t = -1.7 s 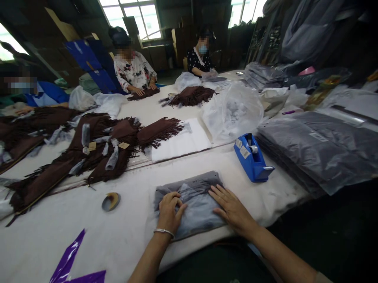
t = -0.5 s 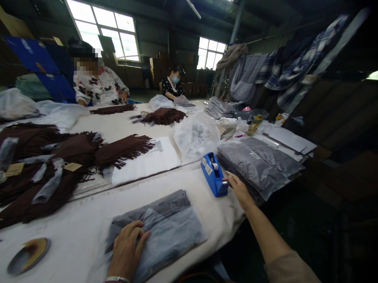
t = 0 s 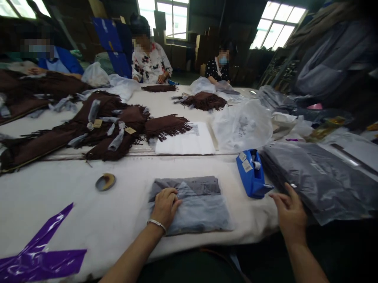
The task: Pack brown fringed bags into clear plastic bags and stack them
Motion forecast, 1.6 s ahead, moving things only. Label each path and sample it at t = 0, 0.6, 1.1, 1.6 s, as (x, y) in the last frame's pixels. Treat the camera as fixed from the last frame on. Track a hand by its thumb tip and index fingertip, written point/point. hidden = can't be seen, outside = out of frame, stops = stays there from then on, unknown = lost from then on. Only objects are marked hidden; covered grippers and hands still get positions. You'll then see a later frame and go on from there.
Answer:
strip of clear tape: (270, 195) (208, 182) (193, 187) hidden
left hand: (179, 199)/(178, 201) (179, 200)/(178, 201) (158, 207)/(154, 207) (156, 204)/(154, 207)
right hand: (269, 194)/(280, 183) (207, 187)/(204, 167) (195, 185)/(193, 189) (157, 208)/(159, 202)

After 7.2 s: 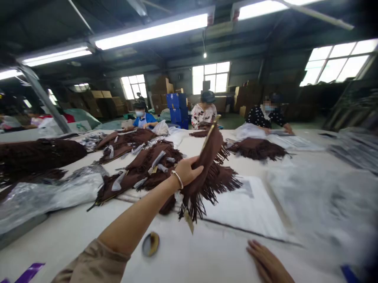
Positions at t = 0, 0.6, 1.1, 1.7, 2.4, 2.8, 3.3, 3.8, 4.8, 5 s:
brown fringed bag with paper tag: (206, 169) outside outside outside outside outside outside outside outside outside
left hand: (204, 170)/(204, 160) outside outside outside outside outside outside outside outside outside
right hand: (257, 264)/(250, 249) outside outside outside outside outside outside outside outside outside

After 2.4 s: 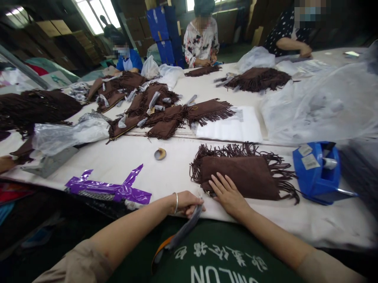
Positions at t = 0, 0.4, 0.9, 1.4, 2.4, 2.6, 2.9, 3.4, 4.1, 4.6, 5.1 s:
brown fringed bag with paper tag: (239, 177) (239, 177) (237, 176) (227, 177) (237, 177) (235, 176) (235, 176) (239, 176) (231, 176) (230, 177) (231, 169)
left hand: (206, 200)/(202, 209) (217, 193)/(218, 199) (193, 187)/(201, 192) (191, 166)/(202, 163) (228, 190)/(232, 173) (237, 198)/(248, 182) (243, 198)/(260, 191) (238, 198)/(260, 193) (196, 164)/(196, 162) (206, 146)/(213, 156) (221, 140)/(225, 150)
right hand: (215, 195)/(208, 182) (214, 196)/(210, 179) (221, 191)/(209, 180) (225, 201)/(205, 186) (239, 214)/(228, 204) (283, 212)/(269, 205) (304, 212)/(273, 209) (311, 175)/(276, 165) (254, 188)/(245, 174) (261, 152)/(249, 160) (244, 143)/(235, 152)

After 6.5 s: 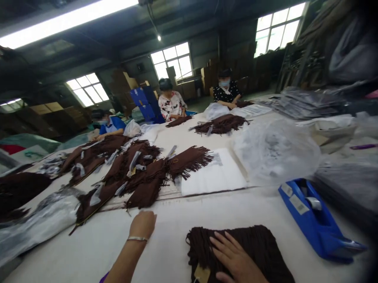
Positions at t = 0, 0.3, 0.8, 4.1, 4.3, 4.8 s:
brown fringed bag with paper tag: (237, 255) (238, 245) (237, 237) (235, 265) (237, 264) outside
clear plastic bag with printed text: hidden (213, 170) (213, 172) (217, 208) (221, 219) (237, 270)
left hand: (158, 215)/(157, 222) (205, 193)/(208, 190) (204, 185)/(201, 188) (187, 240)/(194, 240) (186, 263)/(194, 258) outside
right hand: (222, 278)/(209, 251) (221, 259)/(211, 250) (224, 243)/(215, 234) unknown

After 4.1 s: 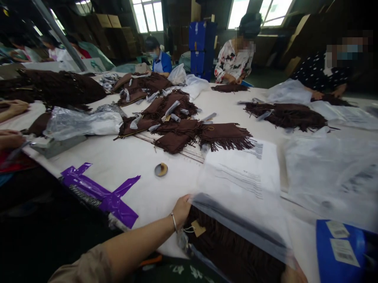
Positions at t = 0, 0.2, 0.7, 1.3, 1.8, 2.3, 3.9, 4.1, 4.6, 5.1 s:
brown fringed bag with paper tag: (236, 242) (239, 243) (233, 260) (241, 257) (235, 230) (231, 211) (231, 214) (232, 215) (229, 214) (232, 210)
clear plastic bag with printed text: (241, 193) (242, 204) (234, 244) (239, 256) (256, 199) (224, 222) (227, 224) (228, 225) (228, 226) (232, 227)
left hand: (199, 197)/(203, 200) (193, 212)/(199, 212) (184, 237)/(189, 231) (173, 236)/(177, 217) (191, 170)/(194, 154) (199, 248)/(193, 265) (255, 270)/(260, 268) (261, 270)/(259, 268) (259, 263)/(262, 260) (257, 262)/(245, 260)

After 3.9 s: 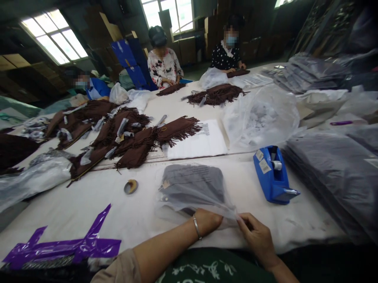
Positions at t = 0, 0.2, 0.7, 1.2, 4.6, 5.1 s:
brown fringed bag with paper tag: (193, 187) (194, 187) (192, 188) (191, 183) (188, 179) (190, 180)
left hand: (221, 215)/(225, 211) (225, 212)/(226, 212) (220, 208)/(223, 205) (213, 207)/(211, 213) (160, 222)/(169, 212) (150, 243)/(173, 225)
right hand: (238, 219)/(236, 219) (238, 223)/(236, 223) (236, 220)/(237, 207) (239, 228)/(236, 213) (192, 185)/(193, 176) (237, 226)/(221, 218)

